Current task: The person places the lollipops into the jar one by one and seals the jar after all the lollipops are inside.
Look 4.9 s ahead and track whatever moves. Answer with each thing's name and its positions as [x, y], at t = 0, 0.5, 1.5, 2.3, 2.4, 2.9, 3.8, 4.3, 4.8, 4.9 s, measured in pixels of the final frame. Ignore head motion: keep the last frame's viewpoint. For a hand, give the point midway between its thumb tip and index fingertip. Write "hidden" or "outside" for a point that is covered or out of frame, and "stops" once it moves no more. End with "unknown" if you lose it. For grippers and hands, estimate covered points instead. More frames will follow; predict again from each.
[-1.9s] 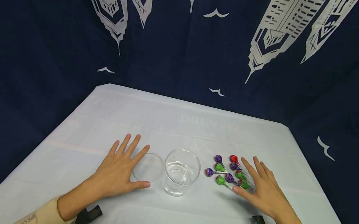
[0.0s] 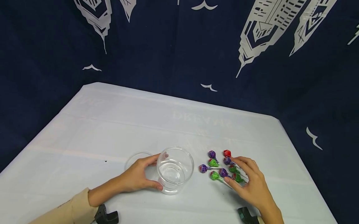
green lollipop: [215, 176] [215, 176] [215, 176] [214, 169] [214, 167] [214, 162] [190, 161] [185, 165] [182, 177] [182, 177]
right hand: [231, 170] [229, 185] [231, 186] [233, 179] [233, 177] [233, 171] [212, 164] [203, 166] [205, 164] [206, 163]

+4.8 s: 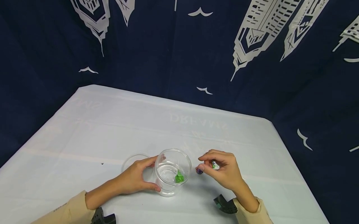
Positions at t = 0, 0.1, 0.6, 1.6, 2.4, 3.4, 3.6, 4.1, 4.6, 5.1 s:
right hand: [203, 164] [203, 163] [210, 164] [224, 167] [232, 177] [232, 184] [233, 185] [235, 184] [235, 181] [235, 177]

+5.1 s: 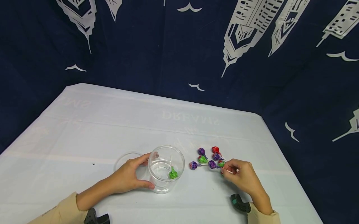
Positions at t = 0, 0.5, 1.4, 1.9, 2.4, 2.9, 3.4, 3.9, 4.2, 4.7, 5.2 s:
purple lollipop: [213, 165] [212, 161] [209, 159] [207, 157] [207, 154] [203, 153] [185, 156] [173, 162] [155, 176] stops
right hand: [227, 171] [226, 168] [224, 166] [222, 164] [223, 162] [221, 159] [205, 161] [192, 165] [191, 164] [192, 164] [198, 167]

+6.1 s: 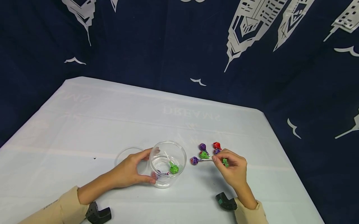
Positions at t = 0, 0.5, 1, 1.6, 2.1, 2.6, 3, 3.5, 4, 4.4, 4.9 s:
purple lollipop: [195, 161] [195, 161] [195, 161] [195, 161] [196, 161] [196, 162] [196, 163] [196, 161] [197, 157] [198, 154] [196, 151]
right hand: [218, 158] [211, 162] [207, 164] [205, 164] [205, 167] [205, 168] [206, 168] [207, 167] [208, 164] [209, 161] [208, 157]

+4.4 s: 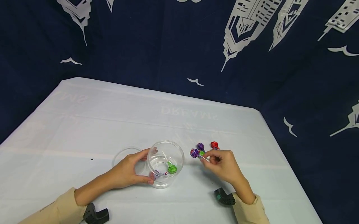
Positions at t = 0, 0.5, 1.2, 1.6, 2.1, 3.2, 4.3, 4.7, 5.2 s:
purple lollipop: [195, 153] [194, 150] [186, 148] [178, 151] [177, 158] [162, 179] stops
right hand: [206, 160] [205, 156] [198, 152] [190, 152] [187, 156] [193, 154] [211, 155] [215, 155] [214, 156]

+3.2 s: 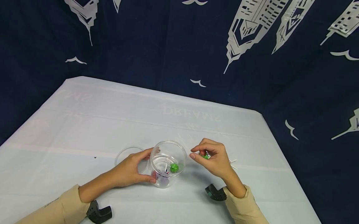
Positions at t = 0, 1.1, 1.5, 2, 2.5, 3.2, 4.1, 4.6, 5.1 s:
right hand: [196, 154] [213, 156] [217, 155] [216, 156] [215, 158] stops

